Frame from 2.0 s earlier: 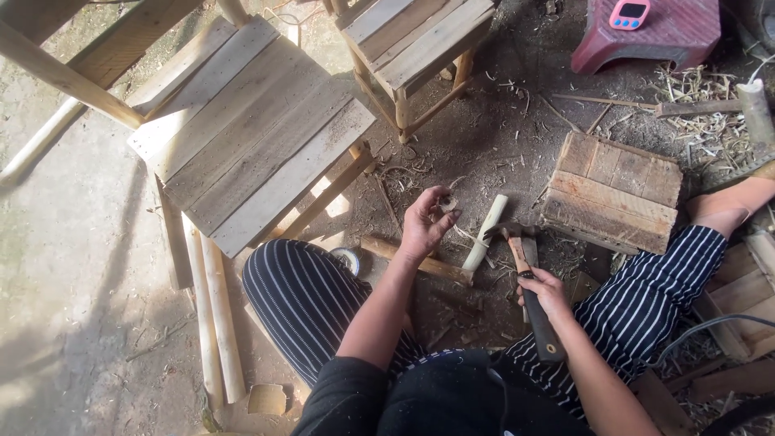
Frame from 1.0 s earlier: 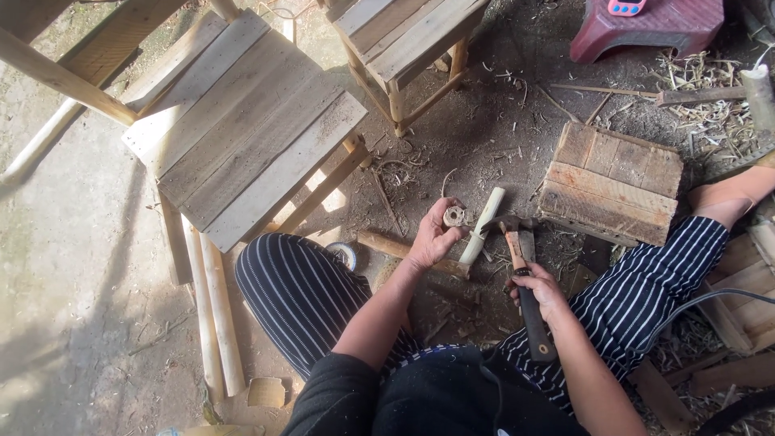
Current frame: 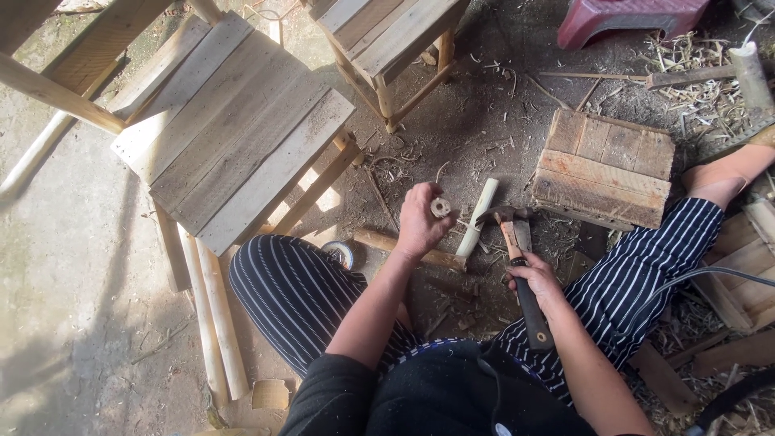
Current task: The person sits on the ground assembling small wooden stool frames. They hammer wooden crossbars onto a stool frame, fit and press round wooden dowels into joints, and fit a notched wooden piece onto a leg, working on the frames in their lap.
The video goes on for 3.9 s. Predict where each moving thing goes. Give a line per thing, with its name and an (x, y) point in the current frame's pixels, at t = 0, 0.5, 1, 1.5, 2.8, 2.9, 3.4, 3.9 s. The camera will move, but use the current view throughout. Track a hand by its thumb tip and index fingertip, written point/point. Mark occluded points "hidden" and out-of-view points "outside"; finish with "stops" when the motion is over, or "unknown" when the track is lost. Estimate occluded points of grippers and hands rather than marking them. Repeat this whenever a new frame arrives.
claw hammer with black grip: (521, 268) (519, 265) (509, 241) (521, 222) (514, 199) stops
tan wooden dowel with hole in end: (440, 208) (431, 205) (433, 200) (445, 195) (413, 220) stops
left hand: (457, 215)/(439, 192) (447, 210)/(441, 192) (440, 199)/(443, 195) (450, 190)/(455, 197) (414, 258)/(422, 240) (414, 256)/(421, 235) (413, 258)/(421, 238) (411, 261)/(418, 242)
right hand: (510, 270)/(514, 252) (510, 268)/(512, 251) (497, 252)/(507, 229) (511, 233)/(526, 213) (459, 219)/(458, 223) (446, 221)/(446, 229) (444, 228)/(444, 233) (436, 227)/(436, 231)

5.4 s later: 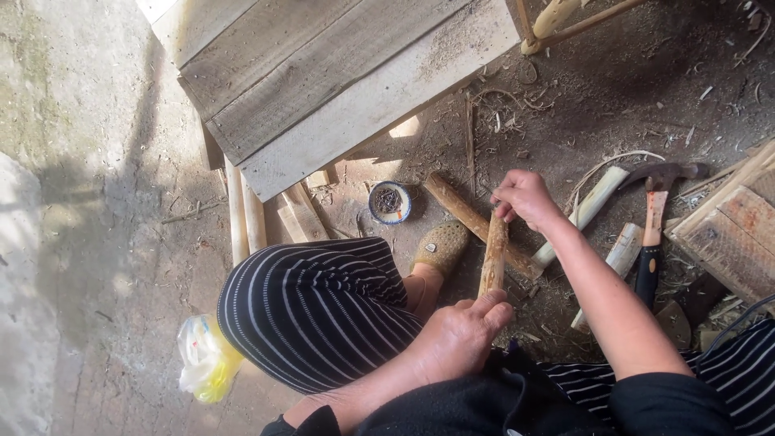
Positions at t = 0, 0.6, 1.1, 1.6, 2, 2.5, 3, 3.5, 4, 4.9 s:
tan wooden dowel with hole in end: (494, 260) (495, 274) (502, 259) (513, 262) (521, 268) (523, 261) (527, 263) (532, 257) (561, 214) (597, 252)
pale greenish peeled dowel: (585, 212) (585, 212) (575, 218) (616, 221) (586, 246) (580, 251) stops
thin curved wood shaving strip: (602, 162) (602, 162) (602, 162) (657, 152) (638, 175) (598, 178) (616, 207) (612, 205) (697, 208) (693, 238)
left hand: (489, 329)/(504, 312) (489, 336)/(505, 318) (487, 333)/(505, 312) (485, 335)/(509, 310) (493, 347)/(515, 324) (490, 337)/(514, 316) (495, 338)/(520, 317) (512, 296)/(527, 281) (560, 233)/(570, 193) (587, 261)/(595, 226)
right hand: (495, 194)/(498, 197) (439, 185)/(437, 191) (566, 203)/(600, 188) (616, 207)/(650, 183) (598, 218)/(603, 196) (571, 210)/(562, 194) (614, 199)/(613, 188) (621, 211)/(622, 191) (620, 246)/(613, 234) (617, 269)/(623, 257)

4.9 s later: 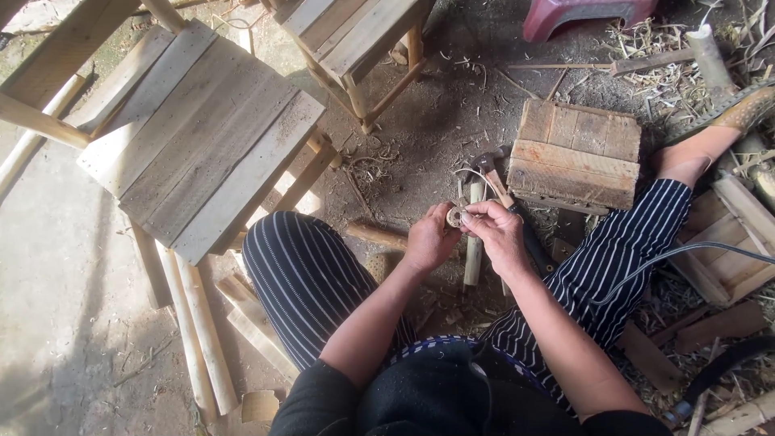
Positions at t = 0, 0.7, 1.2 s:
right hand: (460, 214)/(464, 208) (462, 227)/(470, 215) (465, 235)/(476, 214)

